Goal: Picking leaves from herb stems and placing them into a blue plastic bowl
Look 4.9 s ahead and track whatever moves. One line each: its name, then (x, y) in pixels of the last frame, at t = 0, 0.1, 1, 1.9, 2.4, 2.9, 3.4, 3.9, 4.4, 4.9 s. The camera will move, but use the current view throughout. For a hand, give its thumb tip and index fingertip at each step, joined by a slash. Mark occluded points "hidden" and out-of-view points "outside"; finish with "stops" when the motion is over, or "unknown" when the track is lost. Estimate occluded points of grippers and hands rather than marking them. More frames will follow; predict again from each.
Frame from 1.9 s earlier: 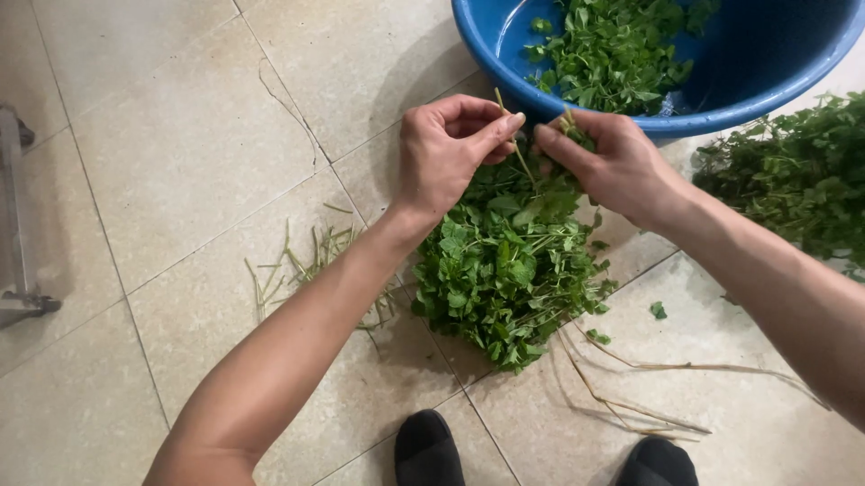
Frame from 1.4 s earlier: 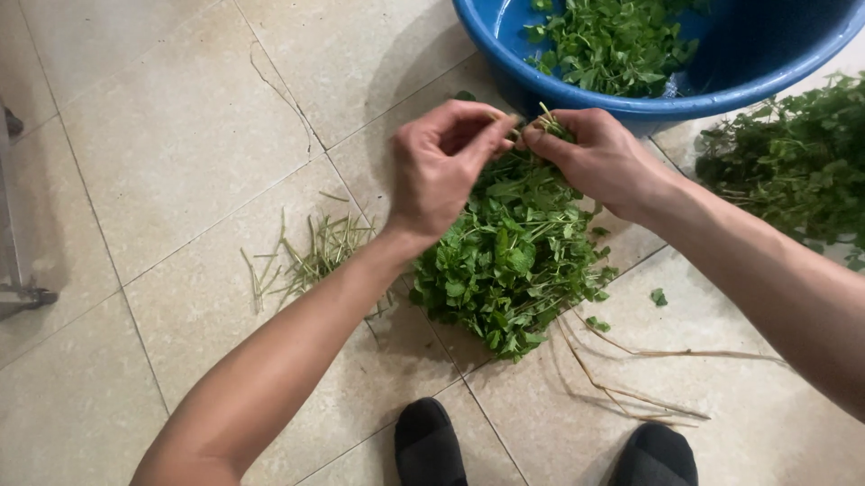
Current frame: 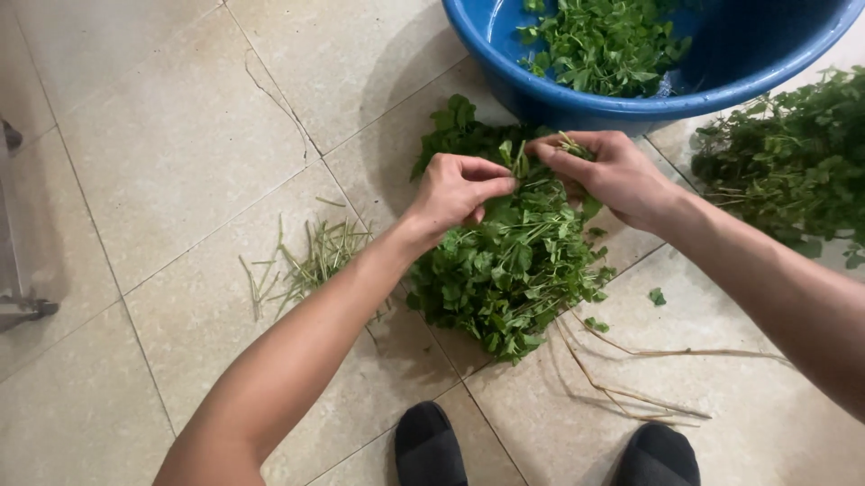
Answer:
small bunch of leafy herb tips: (576, 157) (566, 156) (547, 173) (558, 133) (539, 142) (582, 156) (579, 165) (588, 169) (573, 161) (569, 157)
herb sprig: (518, 167) (520, 170) (476, 152) (489, 135) (496, 138) hidden hidden hidden hidden hidden
herb sprig: hidden hidden hidden hidden hidden hidden hidden (536, 193) (531, 173) (525, 174)
left hand: (512, 187)/(508, 174) (520, 186)/(521, 171) (476, 126)/(464, 130) (482, 128)/(478, 118) (499, 141)/(501, 137) (319, 248)/(329, 235) (518, 229)/(521, 219) (525, 197)/(531, 193) (526, 192)/(526, 181) (523, 180)/(533, 178)
right hand: (544, 152)/(539, 155) (530, 156)/(526, 143) (518, 190)/(506, 178) (529, 141)/(524, 141) (514, 154)/(511, 145) (568, 126)/(560, 142) (557, 135)/(548, 153) (562, 139)/(561, 151) (532, 147)/(531, 147) (520, 183)/(526, 174)

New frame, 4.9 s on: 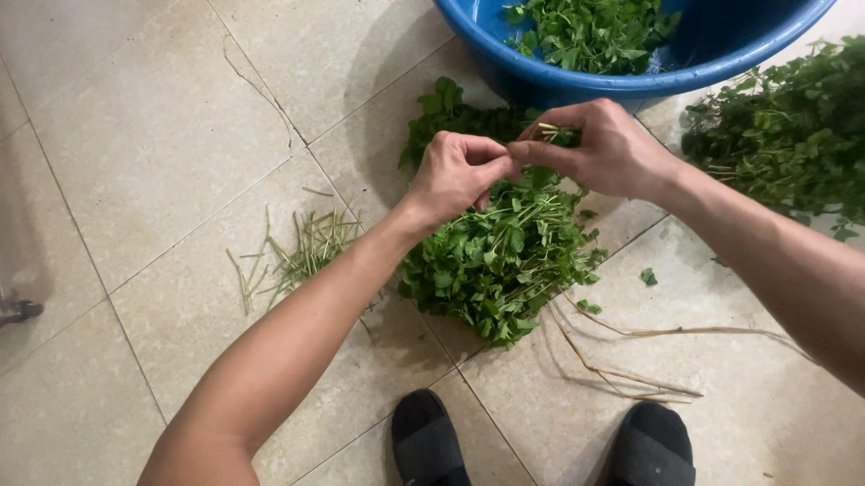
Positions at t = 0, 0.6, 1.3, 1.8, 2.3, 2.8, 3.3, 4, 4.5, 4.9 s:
small bunch of leafy herb tips: (560, 138) (547, 137) (583, 154) (580, 163) (590, 166) (583, 167) (562, 146) (564, 141) (561, 143) (561, 182)
herb sprig: (515, 157) (500, 131) hidden hidden hidden hidden hidden hidden hidden hidden
herb sprig: hidden hidden hidden hidden (514, 196) (453, 126) (505, 142) (494, 125) (503, 154) (448, 144)
left hand: (513, 163)/(523, 161) (511, 119)/(507, 113) (337, 223)/(332, 227) (481, 208)/(483, 208) (503, 204)/(504, 202) (430, 152)/(435, 153) (478, 166)/(484, 147) (475, 154)/(475, 142) (486, 166)/(486, 156) (443, 109)/(441, 110)
right hand: (510, 165)/(516, 156) (506, 143)/(499, 147) (550, 126)/(547, 138) (544, 138)/(544, 148) (547, 134)/(553, 150) (540, 145)/(539, 153) (519, 165)/(514, 150) (518, 151)/(507, 144) (524, 176)/(523, 175) (516, 160)/(514, 188)

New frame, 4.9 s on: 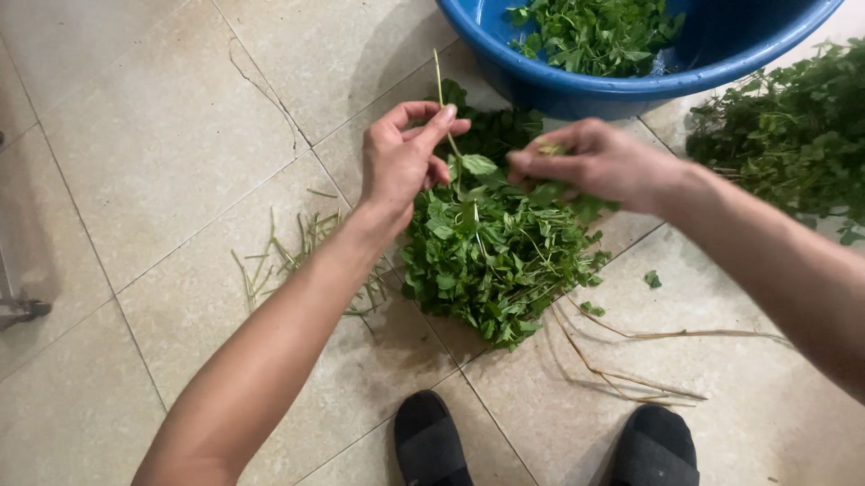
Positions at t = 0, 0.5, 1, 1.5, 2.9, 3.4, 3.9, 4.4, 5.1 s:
small bunch of leafy herb tips: (568, 184) (532, 173) (536, 153) (538, 136) (593, 148) (599, 152) (561, 129) (551, 137) (542, 131)
herb sprig: (454, 146) (455, 122) (476, 122) (465, 119) hidden hidden hidden hidden hidden
herb sprig: hidden hidden hidden hidden hidden (550, 148) (500, 140) (510, 124) (503, 111)
left hand: (450, 111)/(448, 112) (448, 88)/(439, 102) (463, 97)/(447, 113) (485, 122)/(473, 118) (385, 206)/(389, 203) (541, 164)/(544, 166) (478, 98)/(476, 103) (481, 88)/(479, 92) (499, 104)/(498, 96)
right hand: (523, 162)/(520, 190) (492, 167)/(478, 176) (505, 149)/(508, 157) (516, 131)/(512, 127) (563, 114)/(556, 127) (566, 120)/(565, 131) (513, 132)/(513, 130) (517, 143)/(514, 143) (507, 125)/(507, 129)

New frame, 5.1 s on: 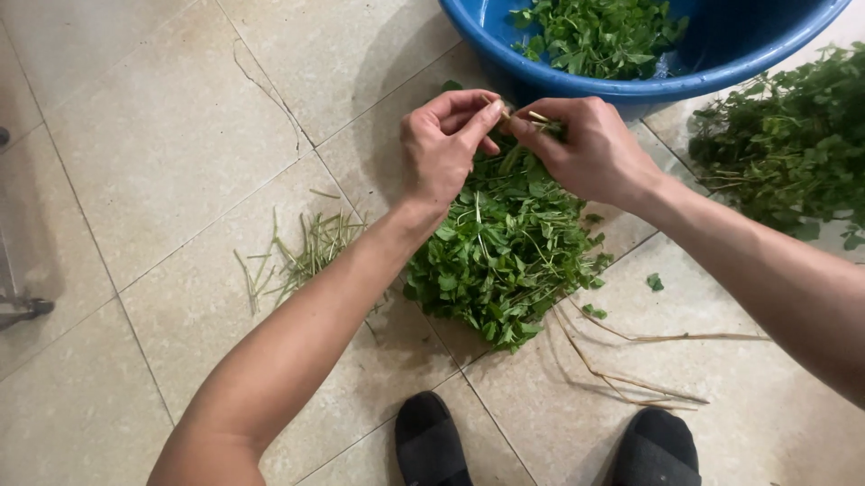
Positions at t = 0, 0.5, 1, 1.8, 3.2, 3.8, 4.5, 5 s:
small bunch of leafy herb tips: (543, 132) (586, 144) (601, 140) (612, 151) (598, 163) (600, 169) (595, 171) (592, 151)
herb sprig: hidden hidden hidden hidden hidden hidden (489, 204) (515, 127)
left hand: (500, 105)/(499, 97) (398, 168)/(403, 153) (453, 183)/(457, 175) (494, 179)/(512, 165) (352, 78)/(364, 76) (236, 206)/(233, 200) (474, 206)/(485, 190) (507, 149)/(512, 142)
right hand: (509, 127)/(508, 130) (568, 104)/(555, 126) (571, 94)/(571, 121) (568, 112)/(585, 136) (552, 128)/(558, 149) (556, 132)/(559, 155) (554, 133)/(559, 168) (551, 113)/(534, 130)

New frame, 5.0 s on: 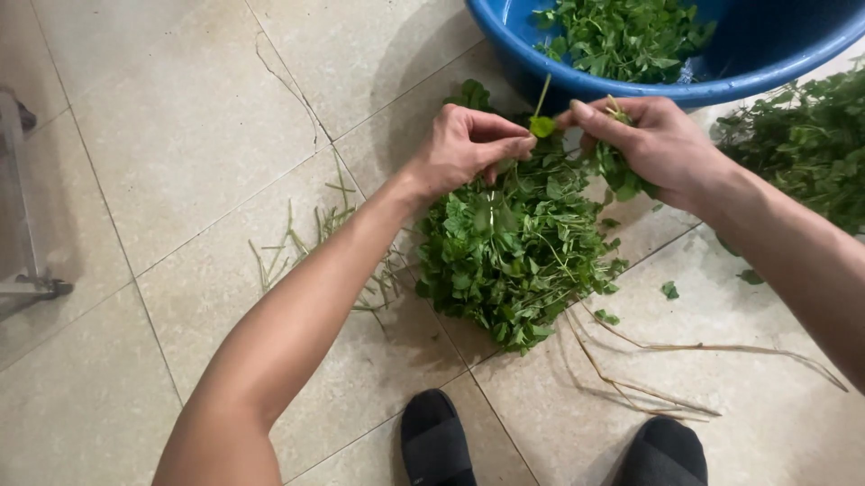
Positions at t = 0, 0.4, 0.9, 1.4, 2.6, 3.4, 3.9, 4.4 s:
small bunch of leafy herb tips: (616, 151) (591, 135) (614, 145) (568, 148) (542, 145) (528, 152) (586, 165) (586, 166)
herb sprig: (539, 124) (547, 135) (490, 122) (506, 104) (508, 122) (498, 130) hidden hidden
left hand: (531, 145)/(535, 139) (540, 152)/(544, 148) (498, 120)/(492, 116) (501, 80)/(495, 85) (516, 129)/(510, 127) (501, 136)/(499, 134) (373, 182)/(372, 196) (477, 208)/(473, 219)
right hand: (576, 111)/(558, 128) (547, 146)/(549, 153) (572, 121)/(566, 146) (536, 148)/(523, 157) (515, 134)/(515, 154) (508, 137)/(507, 157) (558, 133)/(546, 153) (554, 131)/(546, 151)

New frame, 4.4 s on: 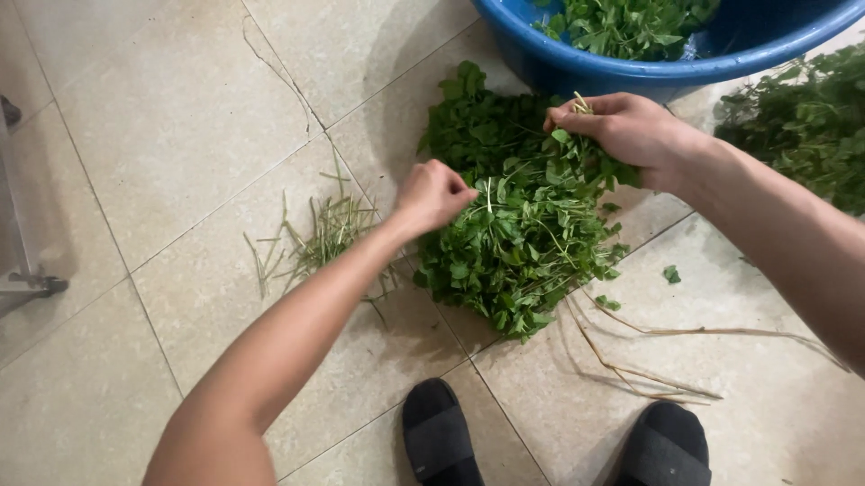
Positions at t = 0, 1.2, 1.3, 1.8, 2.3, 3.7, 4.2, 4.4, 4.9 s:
small bunch of leafy herb tips: (587, 149) (582, 134) (569, 131) (558, 125) (555, 130) (569, 149) (552, 130) (564, 133) (587, 145)
pale-stemmed herb sprig: (489, 197) (494, 131) (502, 130) (519, 122) (522, 119) hidden hidden hidden hidden
herb sprig: hidden hidden hidden hidden hidden (491, 89) (496, 71) (506, 83) hidden
left hand: (475, 194)/(470, 206) (498, 108)/(488, 107) (508, 109)/(497, 110) (528, 98)/(509, 105) (529, 96)/(515, 96) (435, 21)/(436, 14) (488, 49)/(487, 45) (498, 71)/(498, 57) (373, 168)/(378, 182)
right hand: (552, 112)/(545, 133) (533, 121)/(532, 118) (533, 121)/(532, 118) (526, 124)/(517, 119) (533, 116)/(528, 131) (540, 142)/(522, 117) (512, 107)/(508, 108) (534, 102)/(523, 114) (552, 102)/(542, 123)

